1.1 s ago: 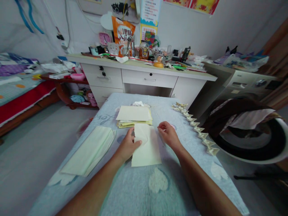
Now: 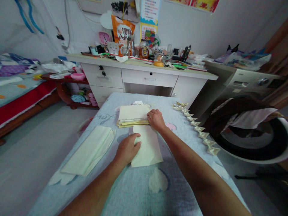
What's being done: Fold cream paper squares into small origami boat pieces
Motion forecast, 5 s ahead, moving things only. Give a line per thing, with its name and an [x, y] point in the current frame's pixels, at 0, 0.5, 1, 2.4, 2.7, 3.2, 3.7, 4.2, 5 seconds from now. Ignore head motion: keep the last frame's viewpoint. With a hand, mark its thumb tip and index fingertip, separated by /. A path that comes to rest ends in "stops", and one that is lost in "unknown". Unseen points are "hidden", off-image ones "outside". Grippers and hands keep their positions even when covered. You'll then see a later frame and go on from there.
cream paper sheet: [146, 146] [145, 145] [145, 145] [150, 141] stops
left hand: [139, 142]/[141, 136] [137, 141]/[140, 134] [139, 142]/[142, 141] [143, 144]/[143, 132] [142, 145]/[145, 140] [152, 153]/[156, 145] [153, 158]/[156, 144] [151, 153]/[156, 145] [150, 151]/[156, 146]
right hand: [149, 117]/[148, 117] [164, 148]/[150, 138] [159, 149]/[153, 148] [161, 143]/[162, 129] [161, 144]/[162, 132] [160, 143]/[162, 133] [161, 143]/[163, 135] [161, 143]/[162, 142] [161, 144]/[161, 140]

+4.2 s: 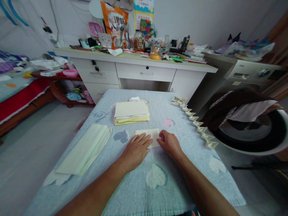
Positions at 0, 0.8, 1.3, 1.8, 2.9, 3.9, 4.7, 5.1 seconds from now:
left hand: [149, 150]/[154, 141] [148, 148]/[154, 142] [147, 148]/[153, 140] [147, 147]/[154, 140] [148, 147]/[153, 139] [137, 146]/[145, 136] [133, 146]/[143, 132] [139, 143]/[141, 129]
right hand: [159, 140]/[160, 138] [158, 140]/[159, 137] [160, 139]/[159, 137] [160, 138]/[158, 137] [153, 140]/[154, 140] [156, 144]/[163, 135] [157, 152]/[156, 137] [155, 152]/[153, 143]

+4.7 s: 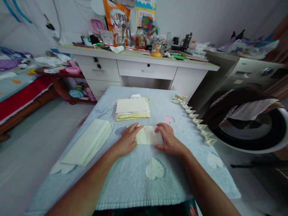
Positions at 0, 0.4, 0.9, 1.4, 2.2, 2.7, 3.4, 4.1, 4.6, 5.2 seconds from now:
left hand: [134, 141]/[143, 127] [139, 138]/[141, 124] [139, 135]/[141, 136] [140, 132]/[143, 129] [135, 135]/[141, 135] [136, 135]/[138, 132] [139, 132]/[137, 120] [135, 142]/[142, 139] [142, 140]/[142, 140] [141, 140]/[141, 141]
right hand: [157, 146]/[155, 133] [154, 147]/[153, 139] [152, 141]/[151, 134] [157, 142]/[152, 141] [152, 148]/[149, 148] [147, 156]/[146, 152] [148, 153]/[148, 151] [151, 150]/[148, 148] [151, 139]/[153, 144] [152, 141]/[155, 143]

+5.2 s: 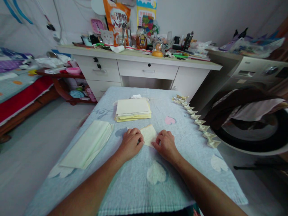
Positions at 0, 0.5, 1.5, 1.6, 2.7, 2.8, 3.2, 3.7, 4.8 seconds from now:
cream paper sheet: [148, 135] [149, 135] [149, 135] [148, 134] [149, 135] [148, 135] [146, 133] [151, 132] [152, 141]
left hand: [142, 142]/[142, 142] [141, 141]/[145, 141] [142, 141]/[148, 141] [142, 141]/[148, 141] [140, 141]/[144, 126] [140, 141]/[143, 125] [140, 140]/[141, 120] unknown
right hand: [153, 143]/[156, 145] [155, 141]/[157, 144] [154, 141]/[152, 143] [152, 142]/[152, 142] [163, 141]/[162, 135] [162, 141]/[159, 138] [156, 138]/[157, 135] [162, 131]/[164, 125] [158, 145]/[155, 146]

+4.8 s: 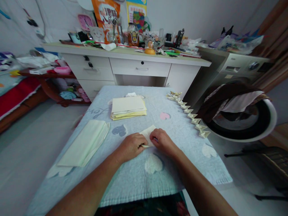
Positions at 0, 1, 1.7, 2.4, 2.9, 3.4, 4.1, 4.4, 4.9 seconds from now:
left hand: [145, 147]/[147, 148] [143, 138]/[140, 142] [143, 136]/[140, 141] [142, 138]/[138, 136] [138, 139]/[134, 133] [139, 136]/[135, 131] [140, 141]/[137, 133] [139, 141]/[137, 133] [144, 138]/[141, 134]
right hand: [154, 139]/[151, 141] [151, 142]/[150, 140] [150, 143]/[147, 139] [147, 142]/[147, 138] [147, 142]/[147, 138] [147, 142]/[147, 138] [150, 143]/[147, 135] [154, 145]/[149, 133] [152, 140]/[151, 136]

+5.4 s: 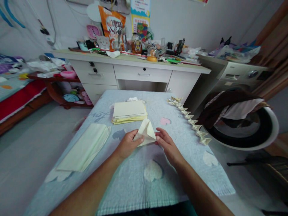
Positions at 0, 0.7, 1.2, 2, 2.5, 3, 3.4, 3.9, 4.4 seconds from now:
cream paper sheet: [146, 133] [139, 138] [145, 144] [143, 139] stops
left hand: [145, 139]/[146, 135] [142, 134]/[141, 132] [141, 135]/[139, 134] [135, 137]/[139, 136] [135, 139]/[139, 137] [139, 144]/[145, 140] [143, 148]/[144, 142] [142, 147]/[145, 142] [141, 147]/[145, 142]
right hand: [156, 137]/[156, 130] [146, 135]/[148, 136] [147, 135]/[149, 135] [148, 138]/[147, 136] [144, 151]/[144, 139] [147, 148]/[145, 140] [147, 145]/[146, 144] [150, 145]/[146, 142] [147, 147]/[146, 142]

